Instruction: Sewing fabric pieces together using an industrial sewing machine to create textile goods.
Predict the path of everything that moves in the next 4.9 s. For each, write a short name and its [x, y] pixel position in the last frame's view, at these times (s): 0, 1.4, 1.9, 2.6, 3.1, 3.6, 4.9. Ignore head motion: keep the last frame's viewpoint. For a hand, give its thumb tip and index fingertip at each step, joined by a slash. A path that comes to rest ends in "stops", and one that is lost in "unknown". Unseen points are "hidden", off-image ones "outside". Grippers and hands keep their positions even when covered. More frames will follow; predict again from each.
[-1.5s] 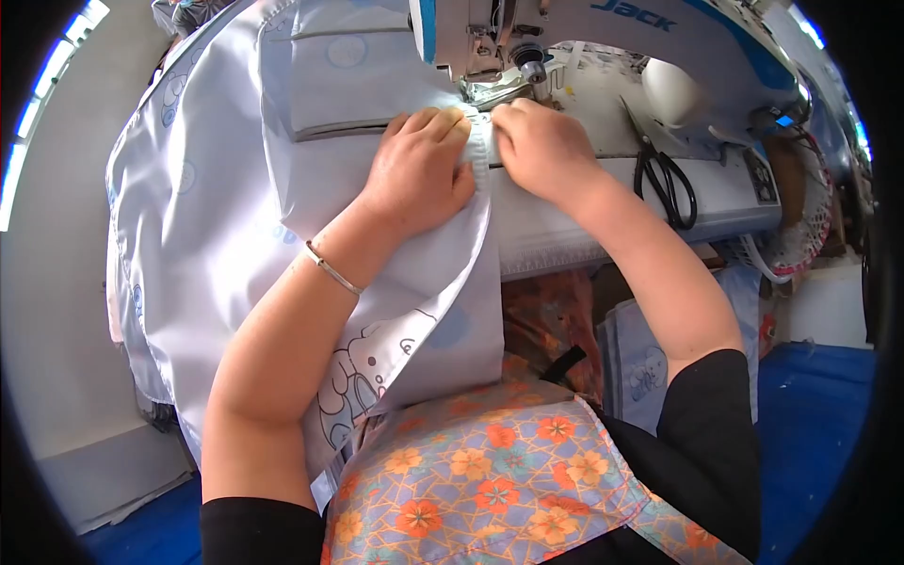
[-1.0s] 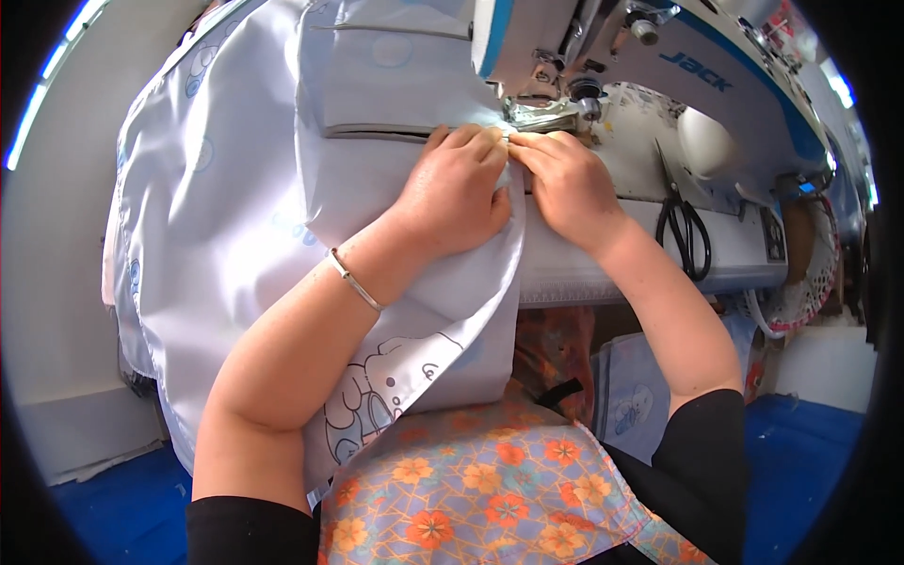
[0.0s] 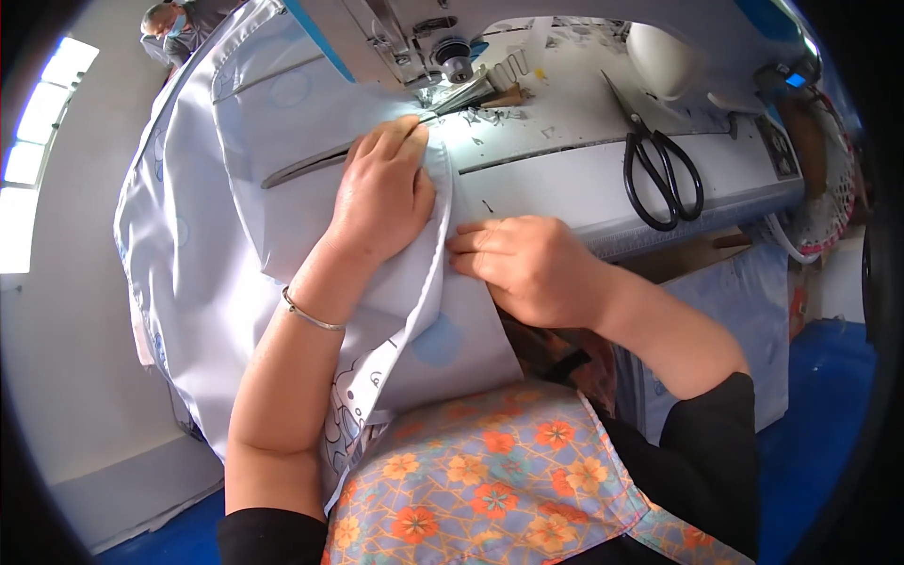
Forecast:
white bear-print garment with gray-trimmed flap: [282, 226] [270, 237] [281, 261] [264, 236] [299, 197] [290, 239] [268, 214]
left hand: [417, 170]/[423, 130] [422, 153]/[417, 125] [448, 248]/[454, 217] [419, 194]/[420, 174] [305, 272]/[312, 231] [466, 303]/[463, 277] [443, 256]/[443, 242]
right hand: [483, 275]/[459, 263] [460, 150]/[434, 128] [505, 284]/[470, 260] [471, 244]/[440, 213] [473, 235]/[446, 200] [496, 287]/[477, 265] [484, 210]/[461, 189]

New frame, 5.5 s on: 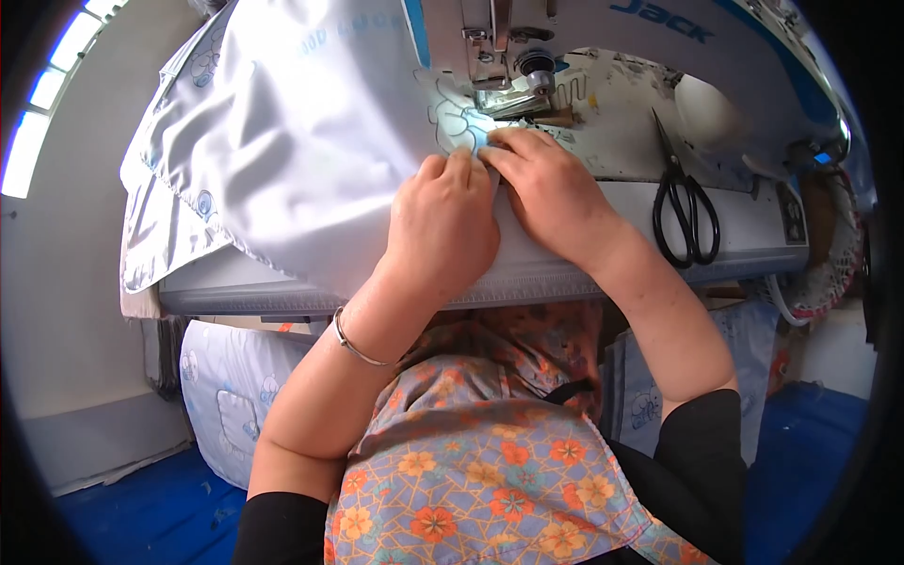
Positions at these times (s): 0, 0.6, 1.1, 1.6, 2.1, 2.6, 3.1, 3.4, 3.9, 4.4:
white bear-print garment with gray-trimmed flap: [304, 141] [291, 118] [258, 127] [252, 122] [346, 19] hidden hidden hidden hidden hidden
black-handled scissors: [678, 192] [671, 185] [589, 228] [500, 196] [653, 190] stops
white printed fabric back panel: hidden hidden hidden hidden hidden [362, 366] [358, 339] [358, 339] [327, 327] [323, 318]
left hand: [477, 203]/[478, 185] [465, 151]/[460, 134] [420, 119]/[428, 96] [408, 186]/[400, 123] [398, 61]/[400, 36] [345, 368]/[346, 369] [377, 341]/[374, 342] [377, 335]/[376, 336] [342, 294]/[333, 289] [332, 288]/[325, 284]
right hand: [513, 176]/[487, 151] [670, 195]/[673, 167] [624, 261]/[577, 206] [520, 167]/[475, 186] [644, 191]/[639, 151] [452, 279]/[360, 253] [447, 281]/[350, 253] stops

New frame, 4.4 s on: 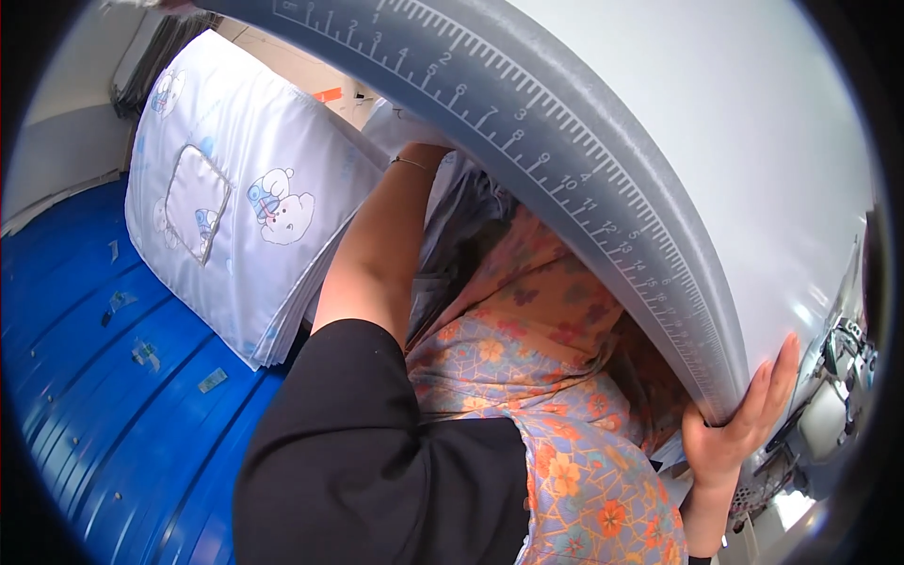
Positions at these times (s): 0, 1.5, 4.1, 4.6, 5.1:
white printed fabric back panel: [403, 134] [737, 314] [769, 194] outside [809, 286]
white bear-print fabric panel with pocket: [240, 198] [240, 198] outside [198, 2] hidden

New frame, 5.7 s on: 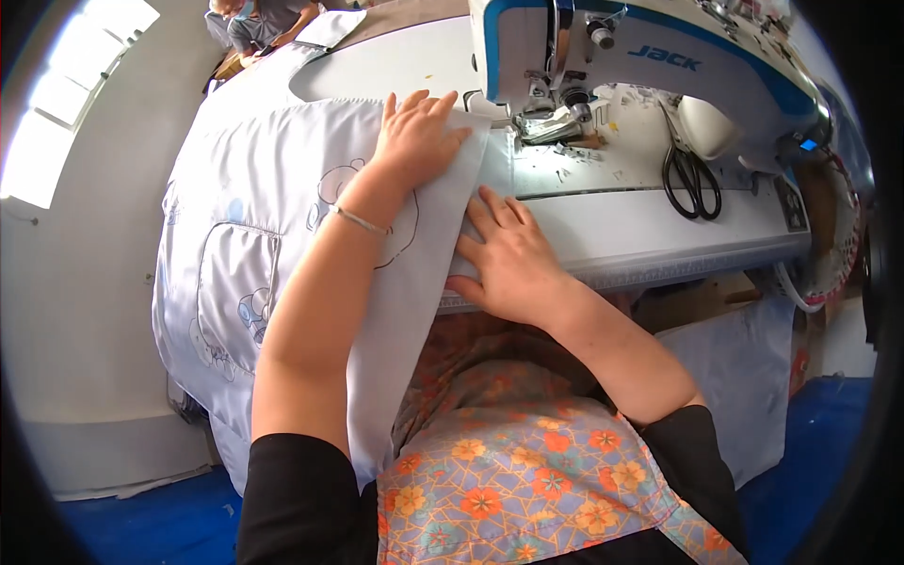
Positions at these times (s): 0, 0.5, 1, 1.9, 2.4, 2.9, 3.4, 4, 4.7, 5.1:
white printed fabric back panel: [494, 167] [223, 112] [247, 100] [287, 82] [284, 86] [290, 93] [291, 79] [300, 81] [279, 104] [287, 85]
white bear-print fabric panel with pocket: [290, 254] [291, 283] [291, 266] [332, 223] [332, 220] [345, 233] [356, 221] [358, 239] [383, 309] [385, 300]
left hand: [461, 130]/[452, 98] [481, 138]/[470, 134] [494, 143]/[482, 142] [493, 136]/[489, 124] [485, 164]/[504, 140] [507, 166]/[521, 143] [508, 159]/[510, 145] [504, 182]/[518, 160] [502, 194]/[495, 173] [506, 192]/[508, 182]
right hand: [453, 279]/[453, 229] [470, 275]/[465, 232] [470, 264]/[467, 235] [498, 216]/[481, 204] [515, 238]/[494, 213] [533, 210]/[518, 201] [540, 193]/[524, 185] [534, 311]/[533, 293] [478, 471]/[478, 451] [531, 239]/[519, 221]

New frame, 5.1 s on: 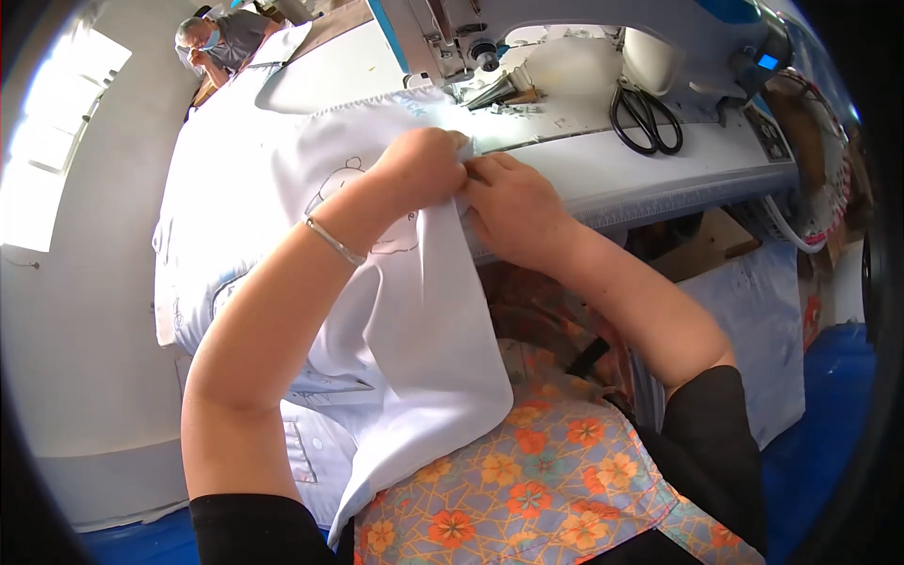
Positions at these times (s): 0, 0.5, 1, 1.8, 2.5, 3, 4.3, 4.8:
white printed fabric back panel: [233, 113] [233, 105] [249, 93] [241, 93] [250, 94] [255, 88] hidden hidden
white bear-print fabric panel with pocket: [353, 290] [362, 270] [364, 258] [364, 263] [355, 252] [358, 261] [385, 213] [359, 236]
left hand: [453, 168]/[457, 159] [457, 153]/[460, 148] [455, 149]/[452, 147] [437, 170]/[457, 144] [427, 154]/[435, 141] [437, 167]/[453, 136] [395, 172]/[400, 145] [327, 260]/[300, 208]
right hand: [482, 209]/[468, 193] [482, 179]/[473, 172] [476, 177]/[465, 161] [379, 217]/[368, 197] [381, 235]/[367, 215] [412, 269]/[395, 245] [453, 234]/[426, 188] [435, 254]/[400, 219]

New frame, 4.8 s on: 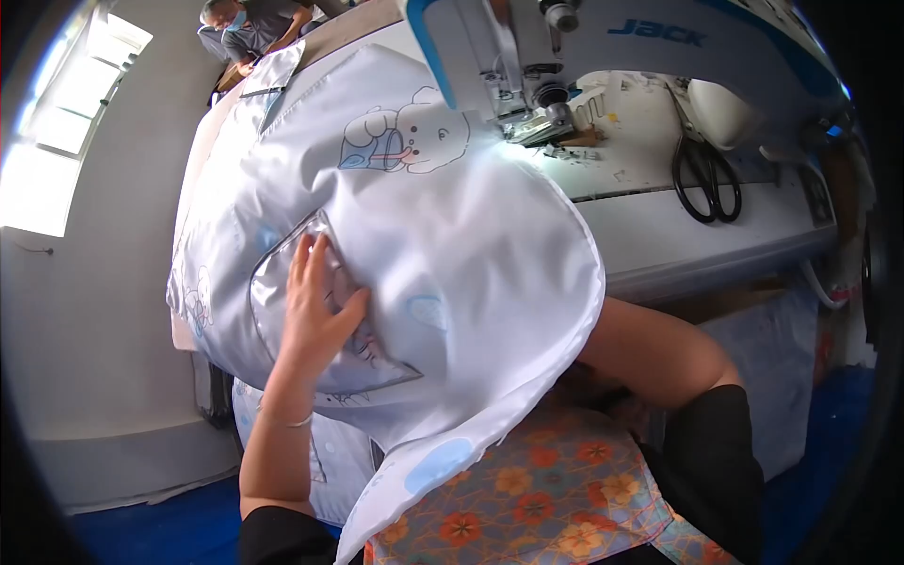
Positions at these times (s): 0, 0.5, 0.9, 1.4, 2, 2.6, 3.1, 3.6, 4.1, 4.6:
white bear-print fabric panel with pocket: [388, 282] [370, 259] [364, 245] [350, 309] [365, 283] [373, 279] [379, 277] [384, 281] [364, 290] [365, 296]
left hand: [352, 296]/[323, 238] [265, 149]/[281, 126] [292, 185]/[304, 152] [470, 192]/[481, 166] [494, 227]/[507, 174] [525, 206]/[511, 168] [537, 236]/[512, 173] [522, 230]/[517, 171] [523, 218]/[513, 164] [527, 212]/[516, 182]
right hand: [472, 321]/[436, 278] [418, 308]/[387, 285] [478, 351]/[441, 319] [462, 342]/[444, 332] [488, 373]/[475, 353] [527, 333]/[514, 302] [525, 334]/[520, 316] [541, 330]/[533, 306] [545, 184]/[541, 144] [540, 164]/[534, 131]

